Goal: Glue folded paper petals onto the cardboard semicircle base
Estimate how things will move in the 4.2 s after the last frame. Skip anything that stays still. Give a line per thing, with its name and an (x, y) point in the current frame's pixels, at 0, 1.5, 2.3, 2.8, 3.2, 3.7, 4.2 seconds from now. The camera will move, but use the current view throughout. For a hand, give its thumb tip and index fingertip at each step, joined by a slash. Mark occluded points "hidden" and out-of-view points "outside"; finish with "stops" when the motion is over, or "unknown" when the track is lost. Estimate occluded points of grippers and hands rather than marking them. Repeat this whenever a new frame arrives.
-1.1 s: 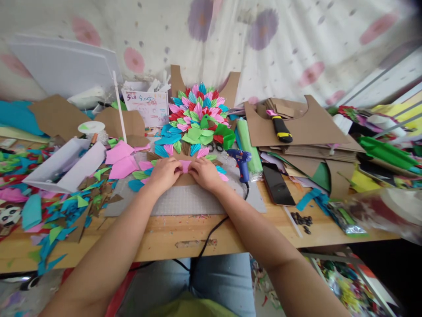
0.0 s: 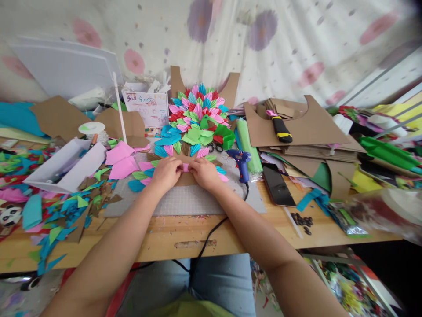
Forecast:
pink paper petal: (186, 167) (187, 168) (184, 169) (185, 167) (186, 165) (181, 165) (193, 159)
left hand: (180, 169)/(181, 172) (182, 168)/(182, 170) (186, 169)/(186, 165) (182, 166)/(186, 168) (184, 166)/(187, 168) (185, 165)/(183, 168) (167, 152)/(165, 157)
right hand: (192, 169)/(189, 170) (193, 167)/(190, 168) (192, 167)/(189, 166) (192, 166)/(186, 162) (191, 166)/(186, 162) (191, 166)/(191, 166) (201, 162)/(201, 163)

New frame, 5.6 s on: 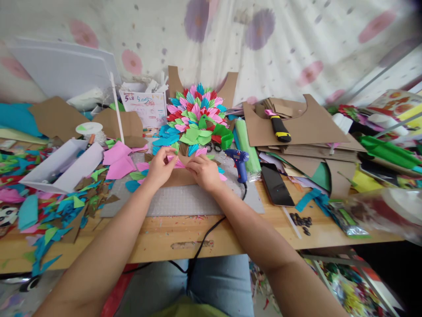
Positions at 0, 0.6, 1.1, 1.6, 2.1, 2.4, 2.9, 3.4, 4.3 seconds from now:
pink paper petal: (180, 164) (183, 158) (184, 164) (182, 158) (181, 156) (181, 157) (183, 166) (173, 161) (169, 166)
left hand: (177, 157)/(175, 151) (184, 162)/(181, 150) (184, 164)/(183, 163) (174, 156)/(170, 151) (181, 159)/(174, 154) (178, 158)/(171, 152) (147, 158)/(143, 155) (140, 153)/(138, 150) (154, 156)/(158, 154)
right hand: (188, 167)/(185, 169) (193, 163)/(191, 162) (192, 166)/(189, 166) (192, 165)/(192, 165) (193, 163)/(194, 165) (192, 164)/(192, 166) (195, 171)/(195, 172) (185, 165)/(184, 166) (180, 169)/(174, 166)

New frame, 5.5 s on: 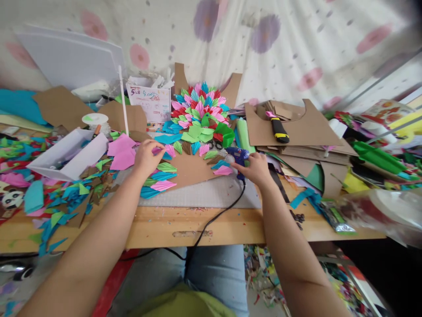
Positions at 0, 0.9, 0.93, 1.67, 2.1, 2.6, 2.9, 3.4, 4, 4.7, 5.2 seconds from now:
pink paper petal: (159, 151) (161, 154) (161, 154) (163, 155) (163, 155) (163, 156) (163, 155) (162, 154) (168, 156) (173, 159) (172, 160)
blue hot glue gun: (239, 158) (198, 155) (198, 156) (197, 158) (197, 157) (198, 156) (213, 149) (245, 155) (241, 159) stops
left hand: (164, 150)/(165, 150) (170, 155)/(169, 155) (171, 155)/(170, 155) (173, 156)/(171, 156) (172, 156)/(172, 156) (173, 156)/(172, 157) (172, 155)/(171, 156) (170, 153)/(169, 155) (174, 158)/(174, 158) (173, 158)/(176, 158) (165, 153)/(164, 148)
right hand: (233, 161)/(242, 163) (193, 162)/(203, 164) (193, 162)/(202, 164) (192, 164)/(201, 164) (193, 164)/(201, 164) (193, 163)/(201, 164) (207, 154)/(213, 158) (236, 157)/(240, 161) (208, 151)/(208, 152) (181, 160)/(180, 161) (182, 161)/(182, 161)

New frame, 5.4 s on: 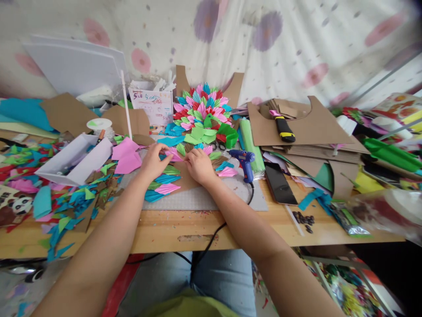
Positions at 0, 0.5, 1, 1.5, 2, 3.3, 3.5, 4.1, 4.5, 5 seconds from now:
left hand: (172, 155)/(169, 151) (176, 157)/(170, 146) (167, 157)/(166, 148) (168, 156)/(168, 151) (166, 155)/(167, 151) (167, 160)/(165, 155) (167, 161)/(165, 155) (157, 149)/(155, 144) stops

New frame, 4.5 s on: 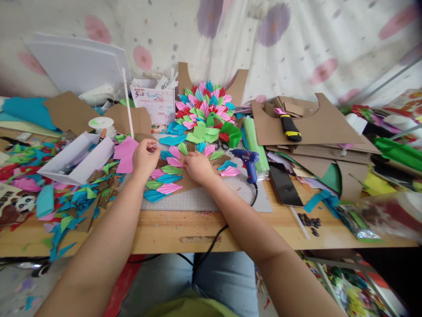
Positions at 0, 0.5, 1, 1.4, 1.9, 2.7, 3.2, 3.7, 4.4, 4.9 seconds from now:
left hand: (159, 148)/(157, 143) (158, 148)/(157, 143) (170, 158)/(166, 150) (172, 163)/(169, 152) (162, 157)/(163, 148) (174, 161)/(174, 154) (155, 148)/(154, 143) unknown
right hand: (186, 163)/(185, 165) (186, 162)/(183, 162) (187, 165)/(187, 165) (187, 165)/(187, 166) (186, 165)/(186, 166) (189, 164)/(188, 167) (205, 155)/(200, 155) (210, 148)/(205, 150) (208, 150)/(205, 152) (211, 152)/(205, 149)

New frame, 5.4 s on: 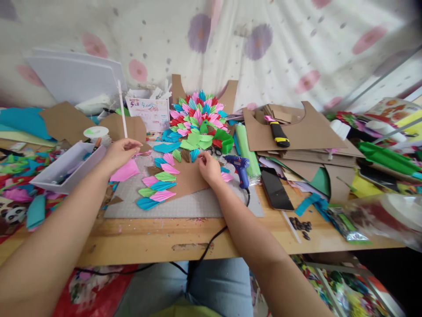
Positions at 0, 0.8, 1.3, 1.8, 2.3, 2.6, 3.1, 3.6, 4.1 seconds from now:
brown paper piece: hidden (143, 146) (154, 140) (187, 166) (194, 173) stops
left hand: (139, 149)/(141, 147) (140, 148)/(139, 149) (154, 143)/(153, 142) (181, 171)/(181, 163) (189, 179)/(190, 179) (191, 180)/(190, 180) (189, 178)/(190, 178) stops
right hand: (201, 160)/(197, 157) (199, 160)/(195, 158) (191, 161)/(190, 157) (193, 170)/(191, 159) (200, 173)/(199, 173) (200, 180)/(198, 180) (201, 177)/(198, 178) stops

